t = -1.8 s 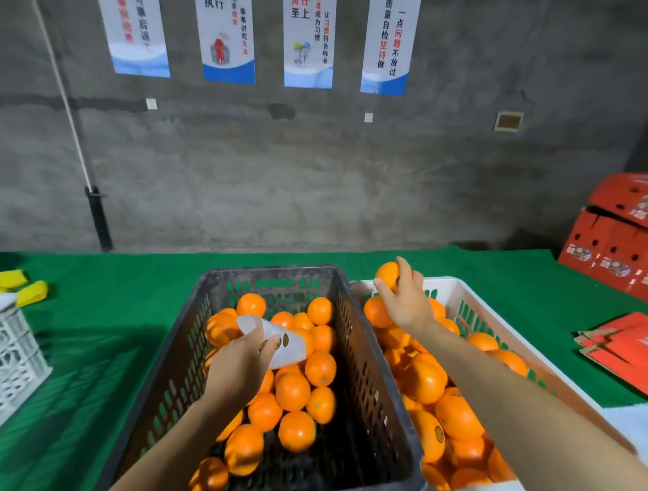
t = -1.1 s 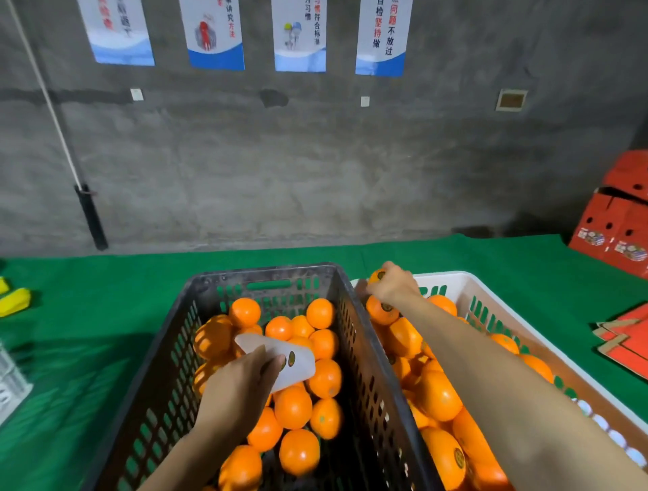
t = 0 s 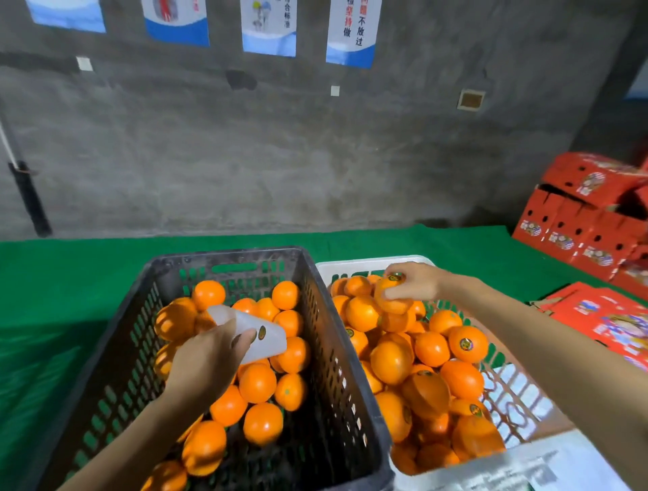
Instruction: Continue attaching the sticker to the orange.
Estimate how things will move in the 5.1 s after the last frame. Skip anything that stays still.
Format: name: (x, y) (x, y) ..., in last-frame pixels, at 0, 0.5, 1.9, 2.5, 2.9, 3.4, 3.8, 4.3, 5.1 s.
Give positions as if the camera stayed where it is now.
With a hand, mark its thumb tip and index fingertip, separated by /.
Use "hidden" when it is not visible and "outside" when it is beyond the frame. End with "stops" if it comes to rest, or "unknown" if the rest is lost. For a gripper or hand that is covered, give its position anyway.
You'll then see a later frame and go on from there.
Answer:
nearly empty white sticker sheet: (251, 335) (236, 343) (201, 375) (219, 388) (228, 386) (227, 387) (227, 388) (184, 376) (171, 402)
yellowish orange: (393, 294) (432, 355) stops
small oval sticker: hidden hidden hidden (219, 327) (217, 325) (220, 327) (219, 328) (268, 330) (260, 379)
left hand: (251, 336)/(227, 353) (222, 325)/(216, 321) (219, 342)/(208, 349) (217, 324)/(232, 334) (217, 323)/(229, 330) (212, 319)/(218, 328) (213, 320)/(223, 328) (172, 323)/(165, 345) (183, 327)/(166, 348)
right hand: (381, 294)/(378, 280) (415, 329)/(428, 319) (235, 331)/(219, 336) (218, 329)/(222, 318) (222, 327)/(217, 320) (228, 328)/(226, 335) (226, 326)/(225, 334) (276, 326)/(272, 337) (259, 374)/(276, 369)

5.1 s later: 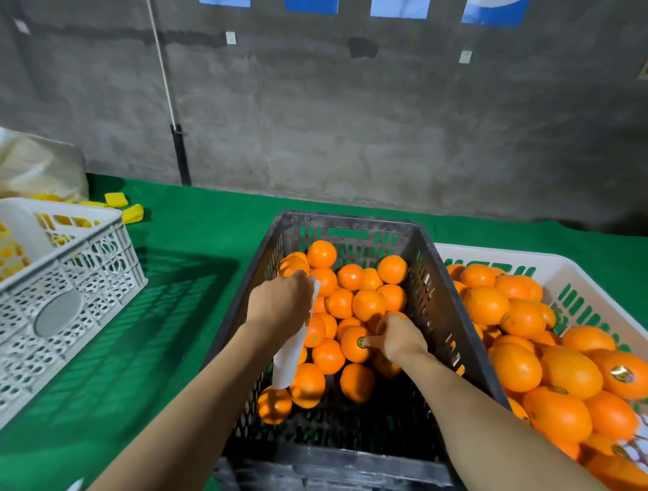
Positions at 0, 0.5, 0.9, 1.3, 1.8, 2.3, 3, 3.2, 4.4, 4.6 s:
nearly empty white sticker sheet: (295, 337) (294, 341) (302, 330) (312, 313) (307, 291) (339, 306) (330, 288) (328, 297) (313, 297) (308, 301)
orange: (355, 344) (355, 344) (354, 341) (367, 290) (470, 270) (488, 329) stops
small oval sticker: (362, 342) (363, 343) (364, 323) (366, 299) (463, 268) hidden hidden hidden hidden hidden
small oval sticker: hidden hidden hidden hidden hidden (329, 280) (335, 281) (335, 285) (373, 301) hidden
left hand: (311, 276)/(295, 291) (311, 279)/(297, 291) (313, 275)/(302, 287) (319, 267)/(302, 282) (330, 277)/(311, 287) (326, 260)/(321, 295) (319, 272)/(335, 283) (322, 274)/(334, 286) (312, 269)/(305, 286) (310, 270)/(304, 288)
right hand: (362, 337)/(378, 337) (374, 328)/(374, 335) (350, 356)/(360, 325) (361, 305)/(366, 269) (451, 273)/(492, 264) (364, 260)/(367, 248) (335, 287)/(337, 269) (333, 284)/(335, 272) (368, 307)/(362, 313) (385, 325)/(376, 334)

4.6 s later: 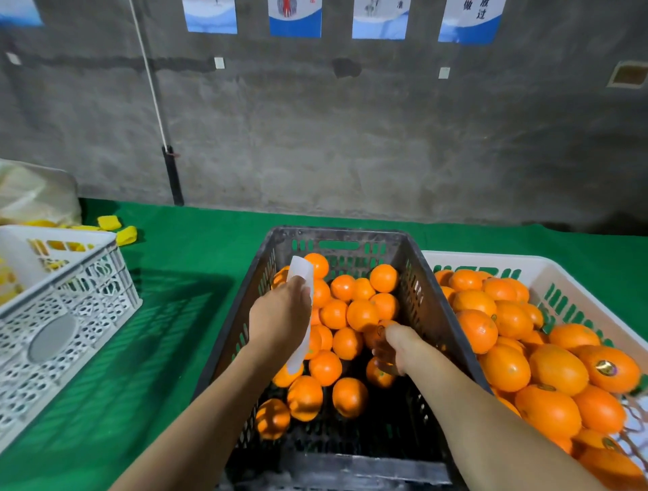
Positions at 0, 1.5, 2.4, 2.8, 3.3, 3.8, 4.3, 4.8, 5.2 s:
nearly empty white sticker sheet: (302, 312) (307, 321) (314, 326) (324, 321) (323, 327) (321, 333) (331, 330) (331, 307) (316, 289)
orange: (377, 336) (379, 334) (384, 334) (378, 330) (403, 251) (507, 291) (514, 319) (518, 325) (518, 325)
small oval sticker: hidden (383, 331) hidden hidden (418, 250) (517, 288) (525, 307) (533, 325) (540, 339)
small oval sticker: hidden hidden (324, 320) (330, 310) (330, 317) (329, 322) (335, 316) (332, 296) (333, 289)
left hand: (302, 282)/(297, 300) (310, 285)/(304, 293) (316, 291)/(308, 297) (317, 287)/(309, 301) unknown
right hand: (378, 333)/(370, 342) (386, 351)/(401, 310) (377, 343)/(395, 317) (374, 337)/(392, 323) (383, 255)/(404, 261) (488, 284)/(524, 268) (506, 306)/(536, 304) (336, 286)/(340, 277) (325, 290)/(327, 297)

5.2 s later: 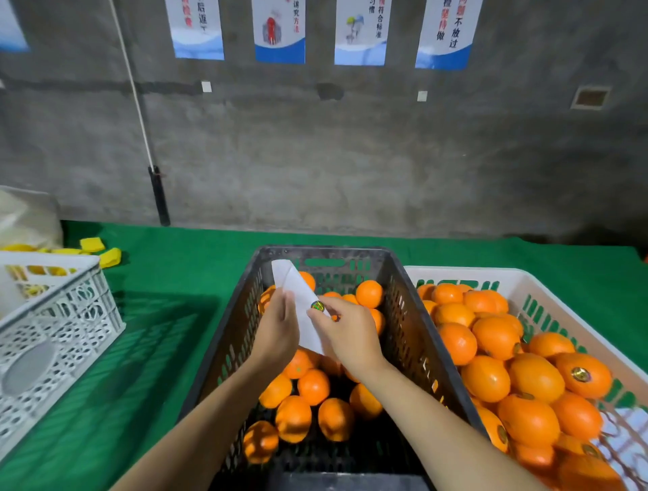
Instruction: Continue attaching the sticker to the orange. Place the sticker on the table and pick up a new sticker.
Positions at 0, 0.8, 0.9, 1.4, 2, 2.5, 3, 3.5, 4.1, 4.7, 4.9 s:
nearly empty white sticker sheet: (301, 307) (294, 316) (289, 311) (288, 300) (294, 303) (296, 303) (301, 309) (295, 312) (301, 323) (389, 309) (392, 292)
orange: (336, 419) (336, 419) (336, 419) (336, 419) (336, 419) (328, 436) (327, 422) (394, 266) (538, 447) stops
small oval sticker: (318, 307) hidden hidden hidden (332, 414) hidden hidden hidden (546, 452) stops
left hand: (292, 290)/(295, 311) (289, 293)/(284, 317) (281, 290)/(278, 316) (288, 306)/(285, 316) (299, 303)/(295, 316) (300, 308)/(295, 322) (303, 320)/(298, 319) (304, 307)/(288, 330) (305, 314)/(290, 316) (367, 288)/(374, 277) (369, 262)/(368, 255)
right hand: (310, 308)/(313, 315) (322, 305)/(317, 308) (335, 309)/(329, 315) (347, 380)/(345, 371) (331, 414)/(339, 397) (319, 445)/(323, 394) (318, 424)/(335, 406) (376, 274)/(407, 256) (524, 356)/(527, 319) (418, 276)/(408, 260) (414, 286)/(407, 278)

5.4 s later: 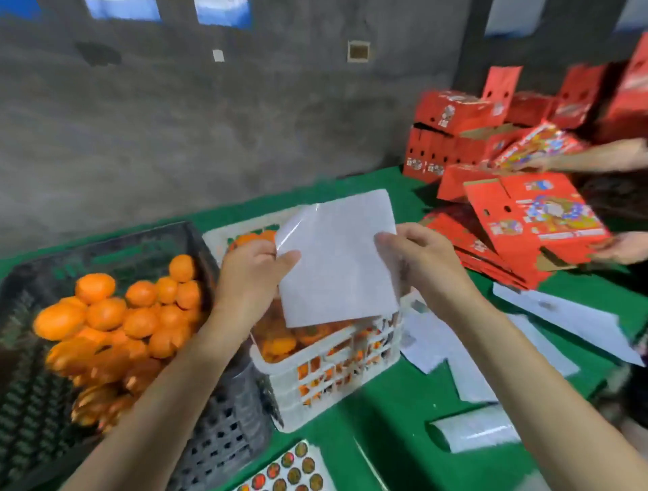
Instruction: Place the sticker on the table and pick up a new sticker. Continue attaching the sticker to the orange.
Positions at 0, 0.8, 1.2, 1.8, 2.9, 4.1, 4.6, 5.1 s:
nearly empty white sticker sheet: (337, 259) (456, 387) (444, 383) (444, 383) hidden hidden hidden hidden
full sheet of oval stickers: (287, 474) (287, 474) (287, 474) outside (186, 383) (108, 344) (114, 346) (120, 335)
left hand: (295, 249)/(292, 262) (428, 374)/(411, 388) (384, 384)/(373, 401) outside/(235, 473) (151, 361)/(143, 363) (98, 305)/(110, 320) (99, 306)/(116, 310) (89, 300)/(103, 301)
right hand: (375, 235)/(388, 255) (478, 370)/(493, 373) (418, 363)/(417, 360) outside/(280, 435) (210, 321)/(213, 319) (114, 304)/(107, 288) (113, 302)/(115, 292) (117, 293)/(113, 294)

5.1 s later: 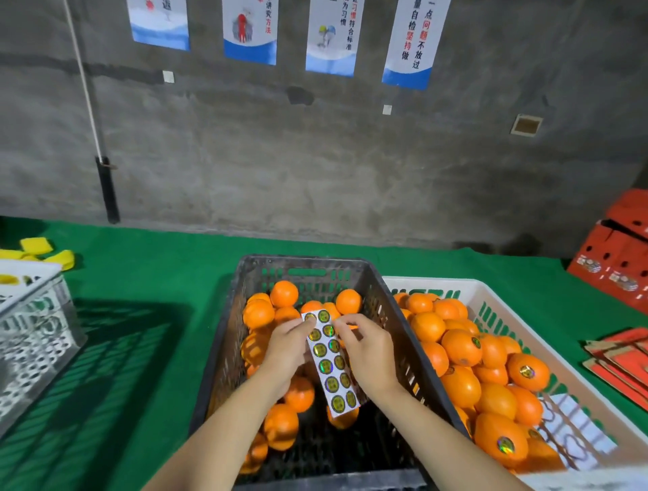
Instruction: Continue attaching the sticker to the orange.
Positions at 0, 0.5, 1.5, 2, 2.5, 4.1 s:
full sheet of oval stickers: (330, 362) (322, 368) (313, 328) (320, 334) (322, 337) (300, 357)
orange: hidden hidden (339, 373) (339, 373) (339, 375) (458, 315)
left hand: (315, 320)/(324, 324) (319, 325)/(329, 327) (302, 323)/(298, 316) (306, 321)/(301, 322) (308, 324)/(304, 323) (291, 311)/(289, 333)
right hand: (339, 323)/(336, 323) (332, 332)/(335, 320) (346, 367)/(345, 371) (341, 364)/(350, 359) (330, 373)/(346, 358) (438, 315)/(420, 287)

